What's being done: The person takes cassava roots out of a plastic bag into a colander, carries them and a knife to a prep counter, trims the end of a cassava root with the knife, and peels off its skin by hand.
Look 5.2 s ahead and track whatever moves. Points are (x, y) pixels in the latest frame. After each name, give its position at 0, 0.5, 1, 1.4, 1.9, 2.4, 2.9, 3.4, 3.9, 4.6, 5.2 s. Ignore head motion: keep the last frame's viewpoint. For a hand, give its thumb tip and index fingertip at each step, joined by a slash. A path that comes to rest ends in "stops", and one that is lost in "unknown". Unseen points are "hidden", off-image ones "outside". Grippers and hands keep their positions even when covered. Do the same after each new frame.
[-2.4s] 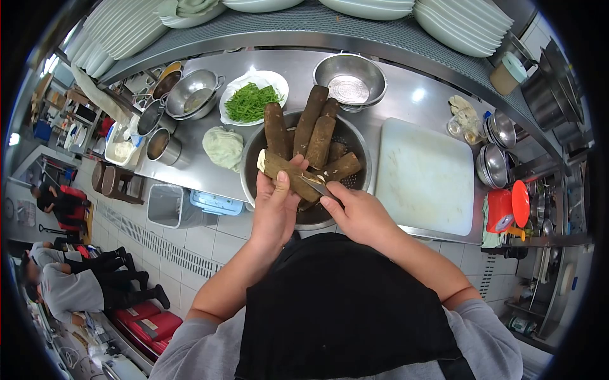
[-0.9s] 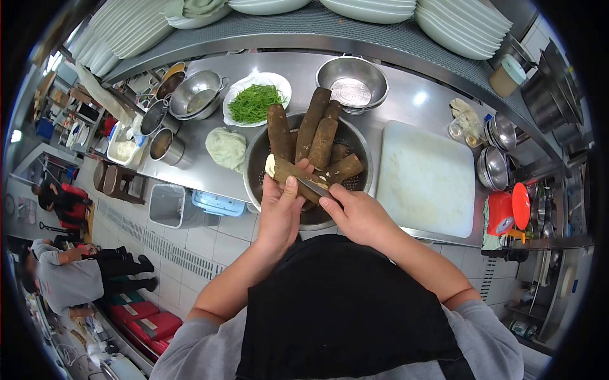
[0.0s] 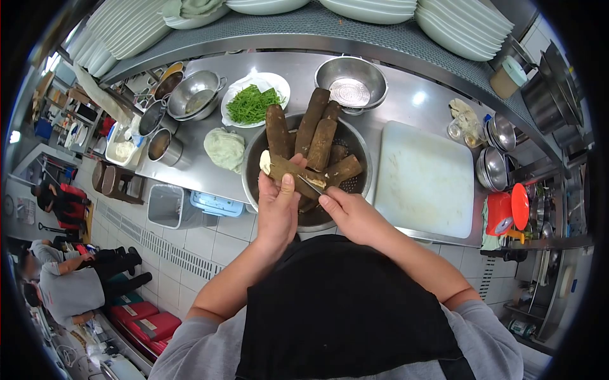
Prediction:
short brown cassava piece with cut end: (292, 175) (293, 175) (295, 175) (295, 174) (295, 175) (296, 176) (297, 181) (298, 182) stops
left hand: (287, 174)/(282, 156) (288, 173)/(283, 154) (291, 173)/(287, 156) (291, 171)/(287, 157) (291, 173)/(288, 156) (294, 175)/(292, 162) (296, 179)/(291, 165) (298, 180)/(293, 166) (300, 183)/(294, 169) (304, 185)/(297, 170) (299, 179)/(294, 164)
right hand: (322, 196)/(329, 206) (327, 197)/(339, 195) (324, 195)/(338, 191) (321, 189)/(325, 199) (325, 195)/(338, 193) (322, 194)/(339, 189) (319, 189)/(320, 198) (319, 194)/(334, 190) (317, 188)/(322, 210) (317, 183)/(325, 208) (324, 196)/(324, 172)

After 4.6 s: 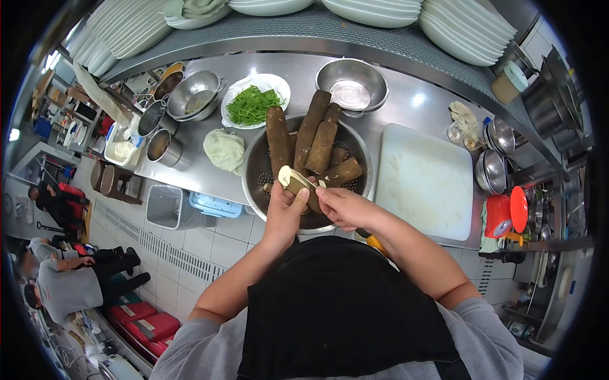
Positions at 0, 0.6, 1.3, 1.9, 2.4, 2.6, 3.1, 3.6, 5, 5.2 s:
knife with orange handle: (328, 199) (328, 195) (336, 199) (342, 196) (347, 199) (348, 197) (342, 193) (349, 202) (345, 206) (342, 201)
left hand: (304, 188)/(298, 173) (300, 182)/(295, 167) (299, 179)/(301, 172) (303, 178)/(305, 170) (302, 177)/(306, 169) (302, 175)/(307, 169) (310, 179)/(304, 168) stops
right hand: (318, 187)/(326, 211) (325, 199)/(324, 175) (328, 194)/(318, 182) (333, 194)/(325, 182) (338, 192)/(324, 191) (336, 192)/(325, 188) (330, 192)/(321, 178) (335, 191)/(324, 180) (333, 197)/(320, 186) (331, 197)/(324, 170)

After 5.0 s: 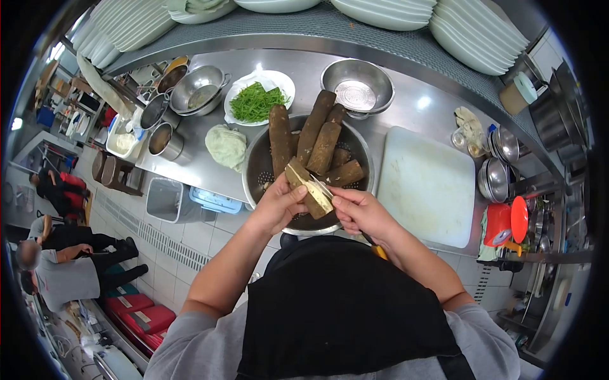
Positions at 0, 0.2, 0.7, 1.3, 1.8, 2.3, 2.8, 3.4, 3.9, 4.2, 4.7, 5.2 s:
short brown cassava piece with cut end: (308, 188) (306, 184) (307, 185) (310, 185) (311, 185) (293, 185) (311, 178) (334, 184) (327, 192) (327, 199) (331, 203) (333, 197)
knife with orange handle: (344, 212) (342, 207) (333, 199) (339, 202) (342, 203) (406, 174) (431, 189) stops
left hand: (305, 186)/(309, 171) (309, 184)/(305, 167) (316, 186)/(303, 165) (313, 185)/(310, 167) (313, 185)/(310, 167) (292, 183)/(289, 168) (306, 183)/(301, 161) (329, 195)/(327, 183) (319, 189)/(314, 188) (332, 194)/(326, 177) (331, 196)/(332, 177) (321, 193)/(320, 183)
right hand: (333, 200)/(321, 188) (331, 200)/(326, 173) (326, 195)/(319, 175) (331, 191)/(318, 181) (333, 191)/(321, 180) (386, 172)/(386, 154) (399, 169)/(403, 149) (335, 188)/(339, 181) (333, 188)/(332, 186) (328, 201)/(331, 190) (329, 204)/(333, 194) (324, 204)/(340, 189)

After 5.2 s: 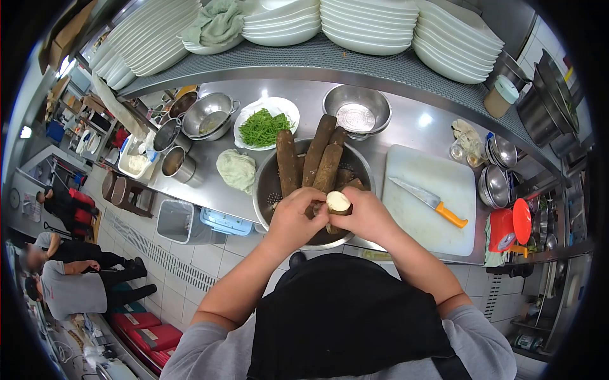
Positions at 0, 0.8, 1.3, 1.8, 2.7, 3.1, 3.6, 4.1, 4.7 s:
short brown cassava piece with cut end: (336, 211) (334, 207) (334, 209) (329, 212) (325, 216) stops
left hand: (325, 207)/(324, 198) (324, 204)/(323, 194) (323, 208)/(321, 197) (317, 207)/(319, 195) (322, 215)/(331, 194) (319, 212)/(326, 192) (320, 207)/(320, 188) (309, 198)/(318, 186) (319, 202)/(323, 190)
right hand: (328, 218)/(343, 204) (325, 216)/(339, 200) (326, 219)/(338, 204) (326, 215)/(334, 205) (327, 219)/(325, 200) stops

